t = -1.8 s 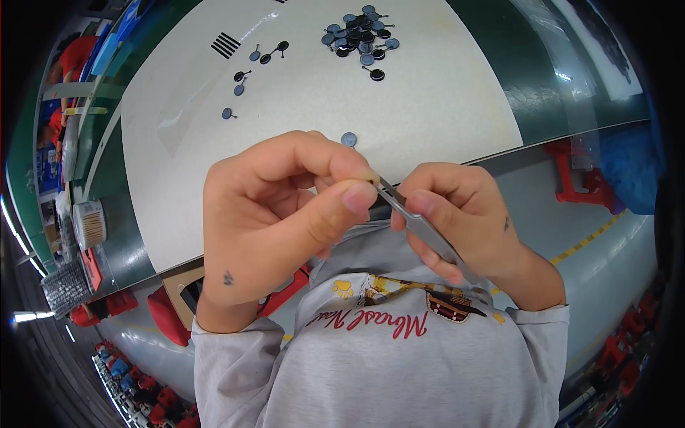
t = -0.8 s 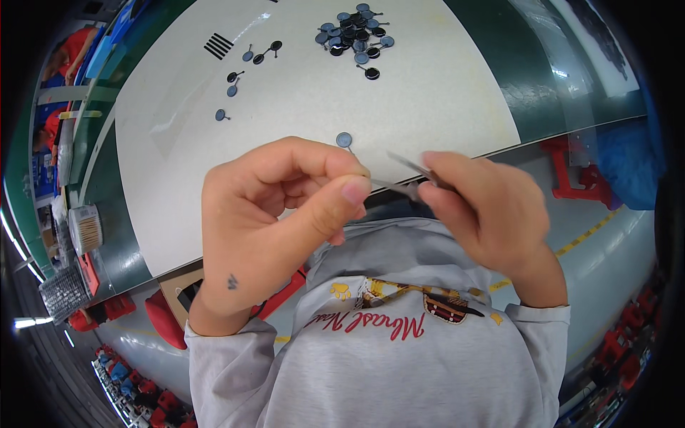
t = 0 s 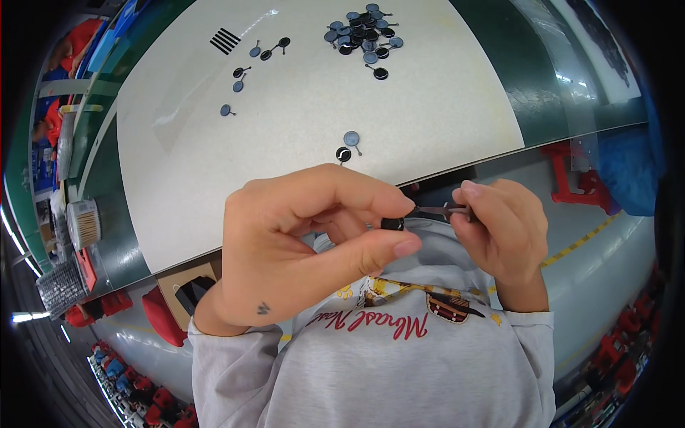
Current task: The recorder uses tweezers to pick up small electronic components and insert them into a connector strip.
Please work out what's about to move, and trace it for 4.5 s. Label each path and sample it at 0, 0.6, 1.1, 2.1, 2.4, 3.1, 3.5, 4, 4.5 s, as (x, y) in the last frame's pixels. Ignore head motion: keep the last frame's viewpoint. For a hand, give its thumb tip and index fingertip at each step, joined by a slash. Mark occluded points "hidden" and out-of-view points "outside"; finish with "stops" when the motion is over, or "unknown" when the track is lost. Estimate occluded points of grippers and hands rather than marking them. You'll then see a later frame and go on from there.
metal tweezers: (449, 212) (463, 219) (466, 226) (442, 215) (440, 218) (436, 226) (420, 233) (421, 229) (423, 245)
small disc component with tail: (392, 224) (411, 252) (282, 110) (257, 98) stops
small disc component with tail: (344, 154) (344, 154) (344, 154) hidden hidden hidden (360, 228) (379, 221) (386, 220)
left hand: (400, 245)/(388, 210) (397, 267)/(395, 237) (290, 117)/(296, 97) (318, 188)/(336, 155) (325, 196)/(334, 158) (326, 228)/(332, 210) (374, 240)/(375, 211) (366, 228)/(361, 217) (362, 220)/(367, 207)
right hand: (457, 206)/(463, 186) (451, 225)/(460, 197) (458, 223)/(466, 216) (435, 216)/(446, 211) unknown

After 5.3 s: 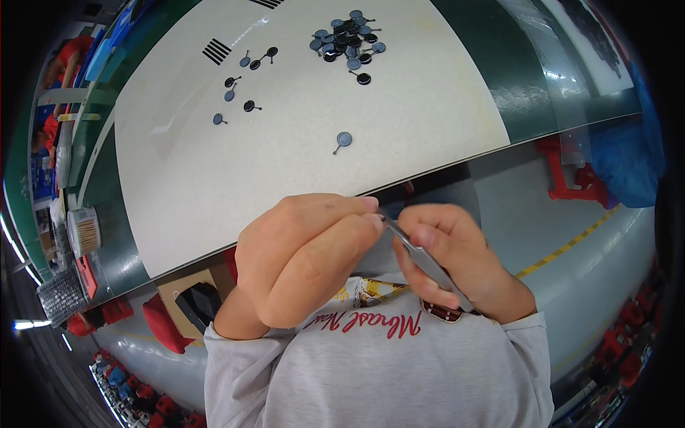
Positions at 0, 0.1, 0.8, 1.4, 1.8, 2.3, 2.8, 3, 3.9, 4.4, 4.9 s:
metal tweezers: (426, 263) (428, 264) (417, 248) (429, 223) (424, 225) (430, 215) (430, 213) (425, 218) (424, 228) (443, 177) (454, 182)
small disc component with tail: (381, 217) (385, 218) hidden hidden (377, 227) (245, 118) stops
small disc component with tail: (345, 139) (345, 139) (345, 139) (345, 139) (345, 139) (345, 139) (362, 165) (369, 176) (389, 209) hidden hidden
left hand: (365, 225)/(368, 210) (367, 231)/(370, 214) (351, 210)/(364, 218) (353, 213)/(364, 220) (349, 219)/(359, 227) (259, 130)/(274, 102) (329, 164)/(345, 146) (365, 192)/(381, 175) (361, 208)/(387, 183) (367, 168)/(396, 130) (401, 167)/(436, 137)
right hand: (417, 256)/(417, 251) (417, 264)/(417, 255) (404, 238)/(412, 219) (412, 219)/(421, 198) (412, 228)/(405, 217) (429, 209)/(426, 200) (425, 210)/(424, 202) (418, 215)/(415, 209) (418, 226)/(414, 218) (432, 185)/(438, 177) (455, 191)/(476, 171)

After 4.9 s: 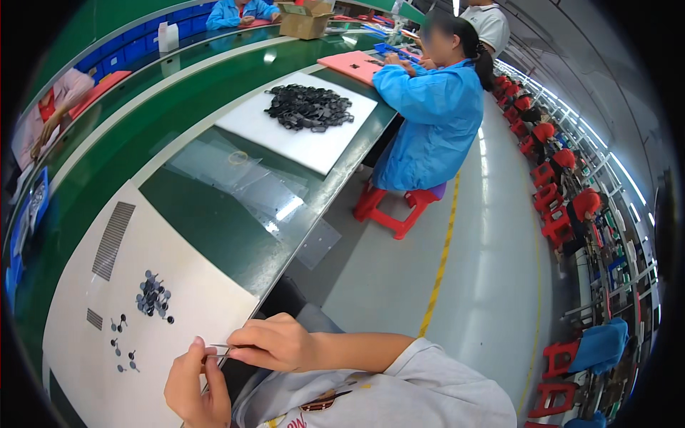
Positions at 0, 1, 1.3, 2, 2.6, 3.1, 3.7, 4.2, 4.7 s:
metal tweezers: (230, 351) (230, 353) (227, 358) (226, 378) (247, 349) (252, 347) (235, 354) (235, 366) (237, 378)
small disc component with tail: (170, 319) (170, 319) (170, 319) (170, 319) (170, 319) (170, 319) hidden hidden (202, 382)
left hand: (204, 361)/(200, 341) (205, 359)/(207, 365) (206, 365)/(207, 372) (198, 381)/(196, 385) (127, 357)/(123, 355) (178, 327)/(165, 317) (219, 375)/(209, 369) (194, 369)/(190, 362) (207, 388)/(196, 379)
right hand: (237, 353)/(235, 338) (235, 353)/(231, 343) (233, 356)/(228, 344) (230, 377)/(220, 371) (249, 345)/(243, 337) (252, 346)/(248, 338) (242, 356)/(240, 345) (240, 363)/(236, 357) (236, 375)/(232, 367)

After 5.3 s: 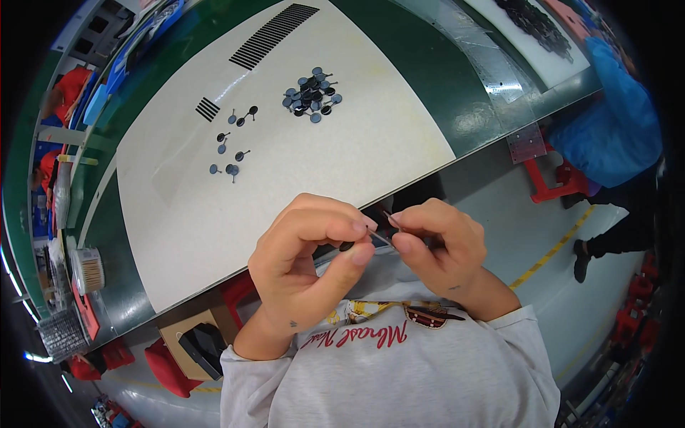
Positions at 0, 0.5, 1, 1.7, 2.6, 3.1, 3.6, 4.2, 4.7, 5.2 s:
metal tweezers: (394, 234) (403, 246) (407, 244) (402, 226) (410, 257) (408, 250) (397, 235) (413, 231) (415, 235) (416, 240)
small disc component with tail: (347, 245) (352, 245) (358, 254) (364, 231) hidden hidden hidden hidden hidden (222, 166)
left hand: (363, 244)/(356, 227) (363, 257)/(358, 239) (373, 262)/(365, 243) (373, 239)/(373, 223) (370, 242)/(369, 228) (373, 247)/(370, 233) (314, 217)/(311, 209) (283, 116)/(273, 111) (299, 124)/(290, 123) (361, 213)/(353, 207)
right hand: (389, 236)/(397, 220) (392, 247)/(413, 234) (394, 246)/(409, 227) (396, 232)/(411, 216) (394, 243)/(401, 199) (397, 244)/(384, 206) (398, 238)/(392, 219) (413, 217)/(407, 210) unknown

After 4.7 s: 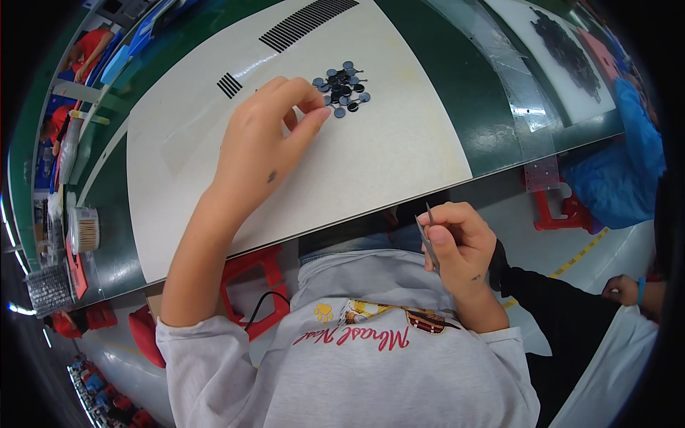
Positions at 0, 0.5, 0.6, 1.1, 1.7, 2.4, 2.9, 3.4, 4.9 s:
metal tweezers: (421, 246) (422, 251) (421, 251) (412, 249) (410, 249) (408, 248) (411, 251) (419, 262) (416, 265)
small disc component with tail: hidden hidden hidden hidden (383, 235) (382, 237) (376, 246) (370, 255) (368, 263)
left hand: (323, 115)/(314, 113) (374, 217)/(367, 209) (372, 221)/(366, 213) (374, 228)/(388, 196) (372, 233)/(397, 201) (368, 232)/(394, 198) (373, 241)/(403, 205) (378, 261)/(385, 244) (379, 281)/(386, 262)

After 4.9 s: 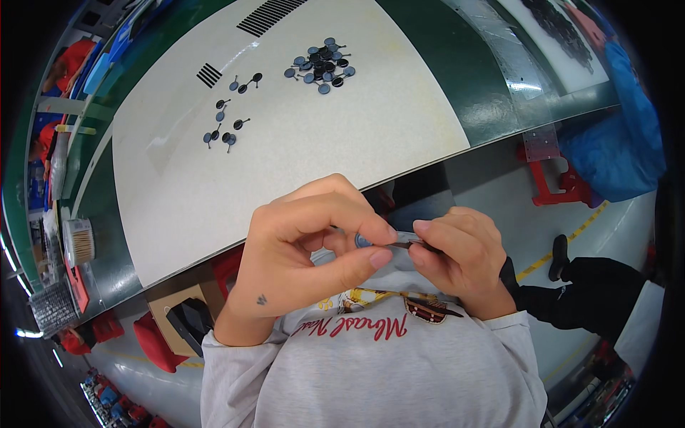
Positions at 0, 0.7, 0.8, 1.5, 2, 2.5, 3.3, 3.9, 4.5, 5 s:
metal tweezers: (417, 243) (421, 288) (404, 275) (417, 256) (418, 248) (431, 241) (444, 244) (436, 264) (448, 254) (463, 253)
small disc component with tail: (363, 241) hidden hidden hidden hidden hidden (382, 230) (384, 242) (386, 255) (393, 258)
left hand: (378, 263)/(384, 241) (380, 253)/(375, 250) (382, 257)/(379, 256) (382, 242)/(381, 237) (381, 240)/(383, 234) (401, 232)/(408, 223) (398, 247)/(403, 234) (389, 276)/(400, 256) (395, 268)/(395, 255) (404, 273)/(398, 247)
right hand: (401, 250)/(423, 228) (389, 262)/(397, 267) (394, 279)/(399, 272) (405, 265)/(422, 255) (410, 250)/(428, 245) (419, 262)/(427, 250) (417, 255)/(442, 239) (427, 272)/(432, 262) (415, 253)/(449, 248) (427, 250)/(463, 241)

